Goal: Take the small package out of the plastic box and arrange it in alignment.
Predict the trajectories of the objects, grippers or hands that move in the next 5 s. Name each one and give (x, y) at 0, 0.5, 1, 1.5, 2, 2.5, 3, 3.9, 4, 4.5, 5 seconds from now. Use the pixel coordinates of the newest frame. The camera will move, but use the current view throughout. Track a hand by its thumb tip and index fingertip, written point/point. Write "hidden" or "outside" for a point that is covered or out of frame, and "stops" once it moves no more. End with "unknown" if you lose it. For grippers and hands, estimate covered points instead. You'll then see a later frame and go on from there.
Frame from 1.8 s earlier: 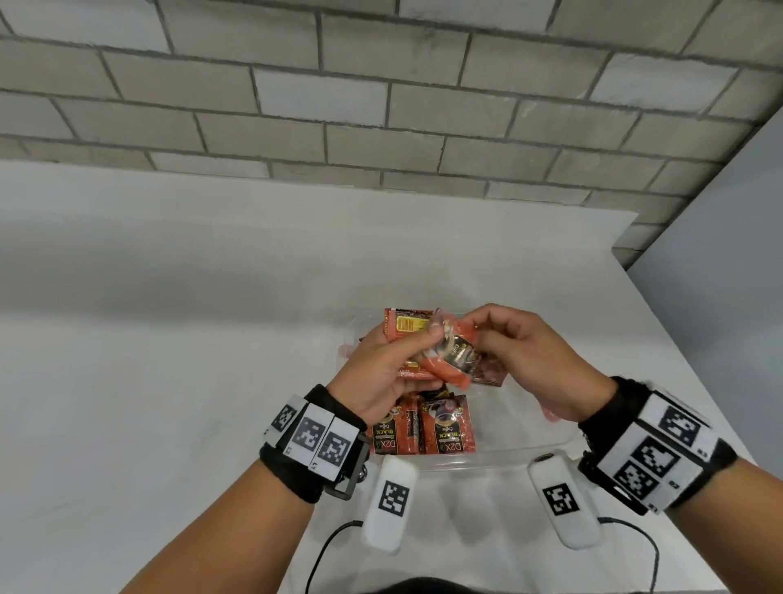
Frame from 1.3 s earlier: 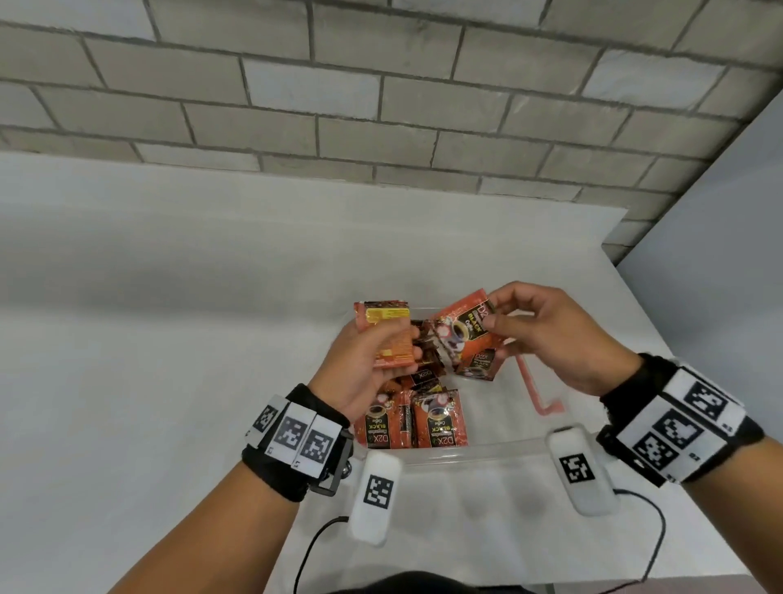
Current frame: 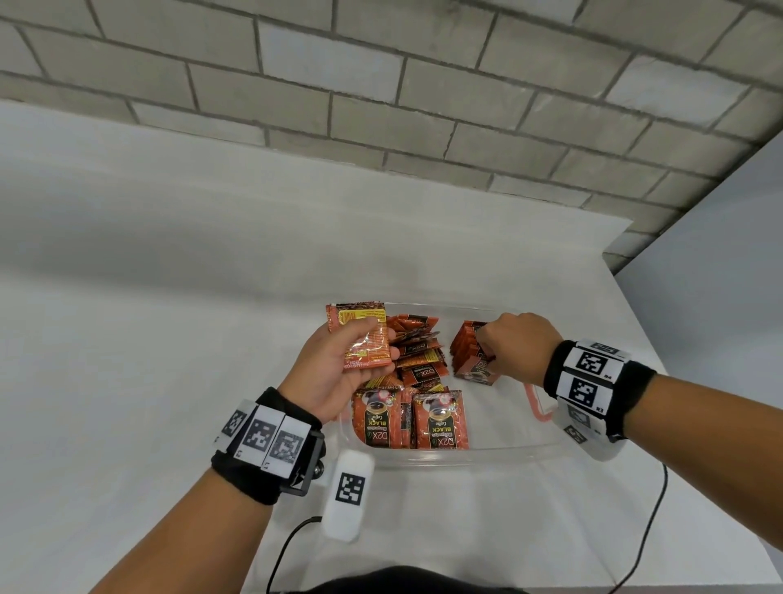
orange coffee sachet: (363, 336) (370, 338) (456, 346) (447, 340) (478, 358) (480, 359) (478, 357) (479, 358) (480, 358) (492, 370) (492, 370)
orange coffee sachet: hidden hidden (412, 332) (406, 325) (408, 334) (363, 332) (361, 332) (363, 333) (364, 333) (443, 354) (454, 339)
left hand: (376, 319)/(386, 318) (370, 321)/(388, 320) (446, 323)/(455, 324) (442, 330)/(450, 317) (420, 312)/(434, 312) (372, 309)/(384, 311) (371, 311)/(383, 312) (372, 311)/(384, 311) (374, 312)/(385, 312) (448, 344)/(454, 324) (447, 338)/(457, 318)
right hand: (498, 351)/(500, 350) (492, 318)/(505, 316) (462, 335)/(474, 321) (460, 351)/(473, 334) (490, 347)/(487, 339) (507, 370)/(503, 371) (500, 364)/(504, 361) (500, 364)/(507, 355) (499, 365)/(509, 356) (459, 338)/(452, 309) (474, 386)/(472, 361)

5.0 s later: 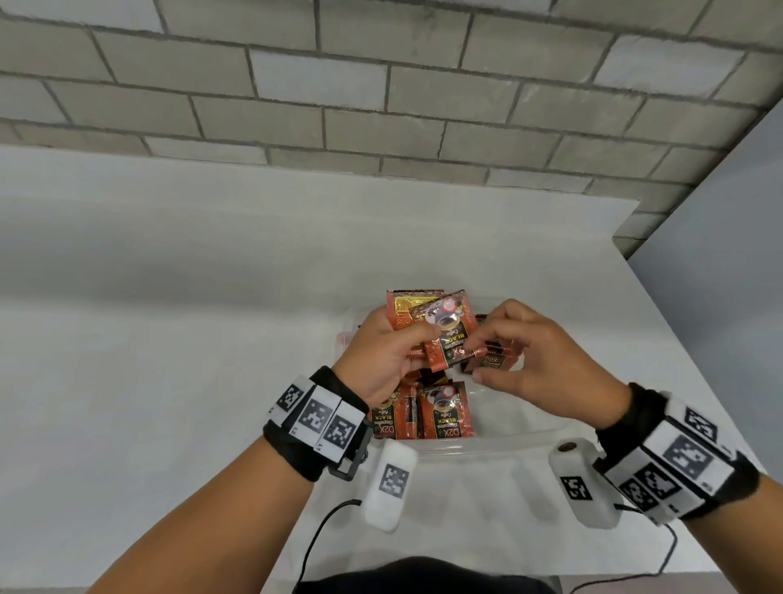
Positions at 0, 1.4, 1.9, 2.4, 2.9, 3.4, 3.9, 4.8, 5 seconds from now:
orange coffee sachet: (447, 329) (482, 352) (482, 352) (482, 352) (483, 352) (491, 365) (491, 365) hidden hidden
orange coffee sachet: (409, 314) (357, 326) (358, 327) (359, 328) (358, 329) (444, 322) (482, 325) (488, 353) (484, 353)
left hand: (440, 329)/(449, 309) (382, 317)/(383, 310) (383, 319)/(385, 313) (382, 319)/(384, 314) (375, 315)/(380, 309) (446, 315)/(452, 307) (477, 327)/(484, 308) (343, 367)/(345, 340) (344, 368)/(344, 341)
right hand: (471, 374)/(466, 349) (504, 360)/(497, 366) (505, 353)/(500, 360) (504, 353)/(501, 358) (502, 359)/(508, 354) (453, 319)/(456, 305) (500, 322)/(497, 288) (507, 368)/(509, 374) (508, 367)/(509, 369)

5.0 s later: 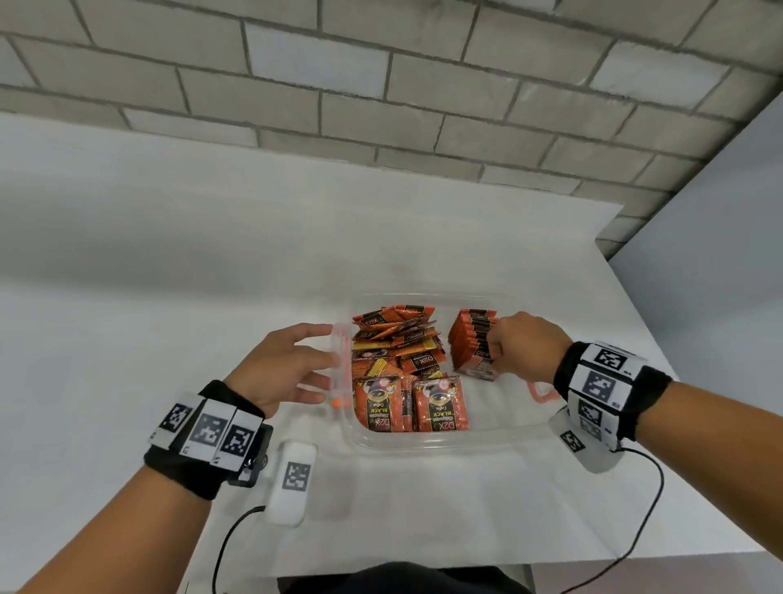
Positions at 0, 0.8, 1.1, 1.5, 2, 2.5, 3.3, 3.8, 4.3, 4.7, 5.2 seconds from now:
bunch of orange coffee sachets: (439, 404) (439, 404) (439, 404) (439, 404) (445, 398) (397, 394) (391, 400) (434, 378) (412, 386) (390, 394) (391, 402)
right hand: (501, 362)/(504, 364) (498, 358)/(505, 354) (496, 359)/(503, 350) (444, 375)/(461, 375) (440, 388)/(434, 368) (389, 378)/(391, 363) (383, 402)/(379, 374) (429, 380)/(423, 361) (405, 376)/(405, 362) (383, 389)/(383, 367) (385, 402)/(376, 371)

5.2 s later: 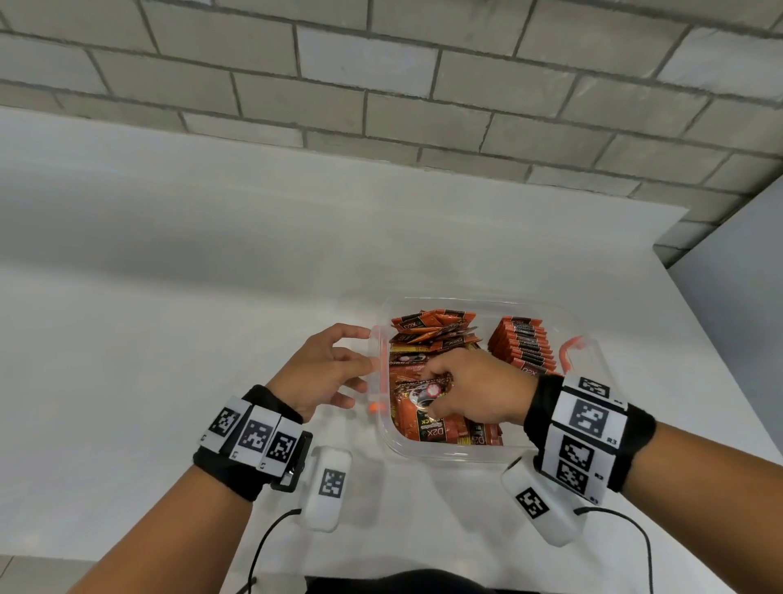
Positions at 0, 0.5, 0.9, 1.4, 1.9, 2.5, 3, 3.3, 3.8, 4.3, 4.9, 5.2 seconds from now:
bunch of orange coffee sachets: (427, 409) (448, 371) (477, 332) (483, 337) (487, 330) (495, 325) (489, 315) (486, 322) (498, 323) (506, 324) (515, 311) (507, 310)
left hand: (379, 360)/(374, 334) (364, 311)/(363, 289) (496, 330)/(488, 293) (496, 329)/(503, 321) (483, 344)/(487, 303) (477, 338)/(483, 316) (471, 320)/(481, 300) (501, 336)/(500, 306) (492, 309)/(494, 305) (496, 300)/(502, 318) (540, 298)/(533, 280) (530, 312)/(539, 293)
right hand: (422, 409)/(413, 376) (455, 369)/(454, 358) (485, 328)/(466, 308) (494, 337)/(497, 265) (516, 326)/(507, 307) (539, 316)/(538, 296) (526, 313)/(519, 288) (517, 322)/(500, 300) (534, 318)/(520, 294) (542, 319)/(522, 291) (524, 307)/(509, 283) (505, 316)/(501, 288)

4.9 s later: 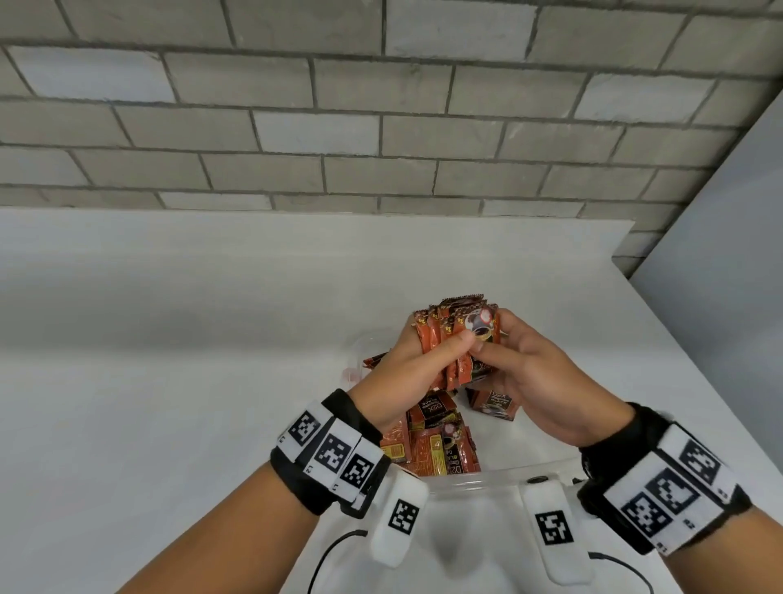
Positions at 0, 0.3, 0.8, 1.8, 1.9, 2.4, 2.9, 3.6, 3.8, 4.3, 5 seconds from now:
bunch of orange coffee sachets: (456, 342) (451, 341) (460, 348) (461, 370) (463, 370) (463, 370) (473, 363) (465, 359) (460, 350) (442, 344) (362, 327)
orange coffee sachet: hidden hidden hidden hidden hidden hidden hidden (480, 359) (477, 349) (499, 338) (502, 390)
orange coffee sachet: hidden hidden hidden hidden hidden hidden hidden hidden hidden (448, 346) (367, 329)
left hand: (475, 327)/(475, 310) (473, 341)/(482, 322) (486, 359)/(489, 345) (448, 314)/(490, 330) (455, 317)/(495, 337) (484, 351)/(503, 352) (493, 335)/(511, 340) (485, 370)/(498, 336) (496, 361)/(484, 322) (478, 344)/(472, 308) (371, 306)/(369, 276)
right hand: (464, 337)/(453, 316) (450, 347)/(447, 322) (435, 409)/(452, 283) (431, 421)/(443, 308) (432, 415)/(443, 312) (439, 417)/(453, 304) (447, 403)/(453, 308) (494, 369)/(497, 315) (497, 364)/(502, 362) (507, 339)/(487, 318) (519, 382)/(521, 384)

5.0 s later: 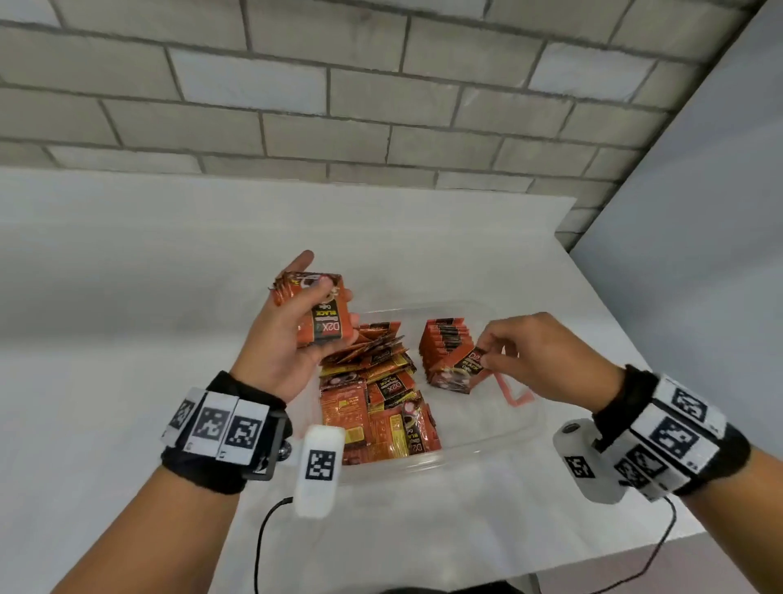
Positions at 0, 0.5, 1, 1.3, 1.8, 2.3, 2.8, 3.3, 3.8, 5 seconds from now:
bunch of orange coffee sachets: (316, 307) (280, 340) (286, 343) (290, 344) (327, 350) (379, 343) (375, 350) (325, 359) stops
orange coffee sachet: (322, 309) (287, 342) (291, 344) (295, 346) (334, 353) (413, 333) (427, 343) (451, 353) (451, 366) (456, 365)
left hand: (326, 283)/(321, 249) (292, 315)/(301, 306) (299, 317)/(310, 313) (303, 320)/(313, 312) (334, 333)/(346, 307) (410, 327)/(402, 304) (410, 354)/(406, 303) (351, 347)/(357, 322) (342, 343)/(350, 330) (339, 343)/(349, 332)
right hand: (479, 358)/(481, 360) (468, 367)/(476, 373) (471, 357)/(474, 364) (468, 359)/(472, 361) (437, 341)/(441, 334) (419, 348)/(418, 327) (439, 342)/(435, 331) (461, 348)/(452, 340) (463, 374)/(459, 375) (468, 369)/(471, 359)

